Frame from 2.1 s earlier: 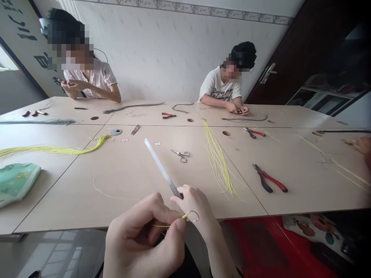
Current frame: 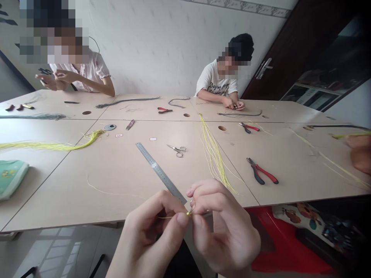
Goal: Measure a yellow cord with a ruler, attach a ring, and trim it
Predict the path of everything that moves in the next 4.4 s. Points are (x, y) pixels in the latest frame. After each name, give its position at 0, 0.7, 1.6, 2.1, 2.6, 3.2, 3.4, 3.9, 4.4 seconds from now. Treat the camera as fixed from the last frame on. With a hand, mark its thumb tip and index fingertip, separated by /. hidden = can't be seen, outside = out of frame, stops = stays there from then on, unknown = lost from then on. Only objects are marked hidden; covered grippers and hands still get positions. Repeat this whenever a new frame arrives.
yellow cord with metal hook: (189, 213) (187, 211) (189, 208) (192, 208) (187, 222) (184, 216) (184, 217) (180, 208) (152, 186)
left hand: (184, 209)/(178, 234) (181, 207)/(177, 232) (173, 219)/(184, 213) (172, 227)/(187, 217) unknown
right hand: (196, 210)/(194, 217) (192, 206)/(188, 214) (197, 207)/(191, 217) (197, 211)/(193, 221) (196, 219)/(190, 233) (193, 212)/(184, 217) (192, 213)/(184, 218) (187, 203)/(186, 212) (180, 152)/(181, 149)

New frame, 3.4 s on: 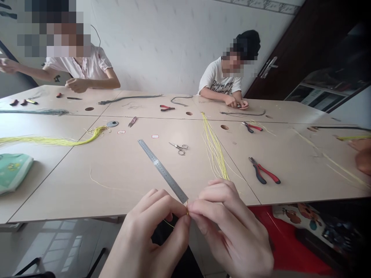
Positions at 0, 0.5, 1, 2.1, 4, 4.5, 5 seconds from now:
yellow cord with metal hook: (188, 212) (182, 203) (155, 181) (156, 193) (176, 224) (173, 221) (182, 218)
small metal scissors: (179, 148) (179, 148) (179, 147) (199, 174) hidden hidden (224, 212)
left hand: (179, 210)/(182, 227) (178, 202)/(175, 216) (161, 182)/(160, 195) (156, 194)/(161, 207) (175, 223)/(176, 243) (170, 225)/(166, 245) (175, 219)/(184, 235)
right hand: (196, 207)/(189, 212) (190, 198)/(188, 207) (182, 150)/(183, 147) (197, 175)/(185, 183) unknown

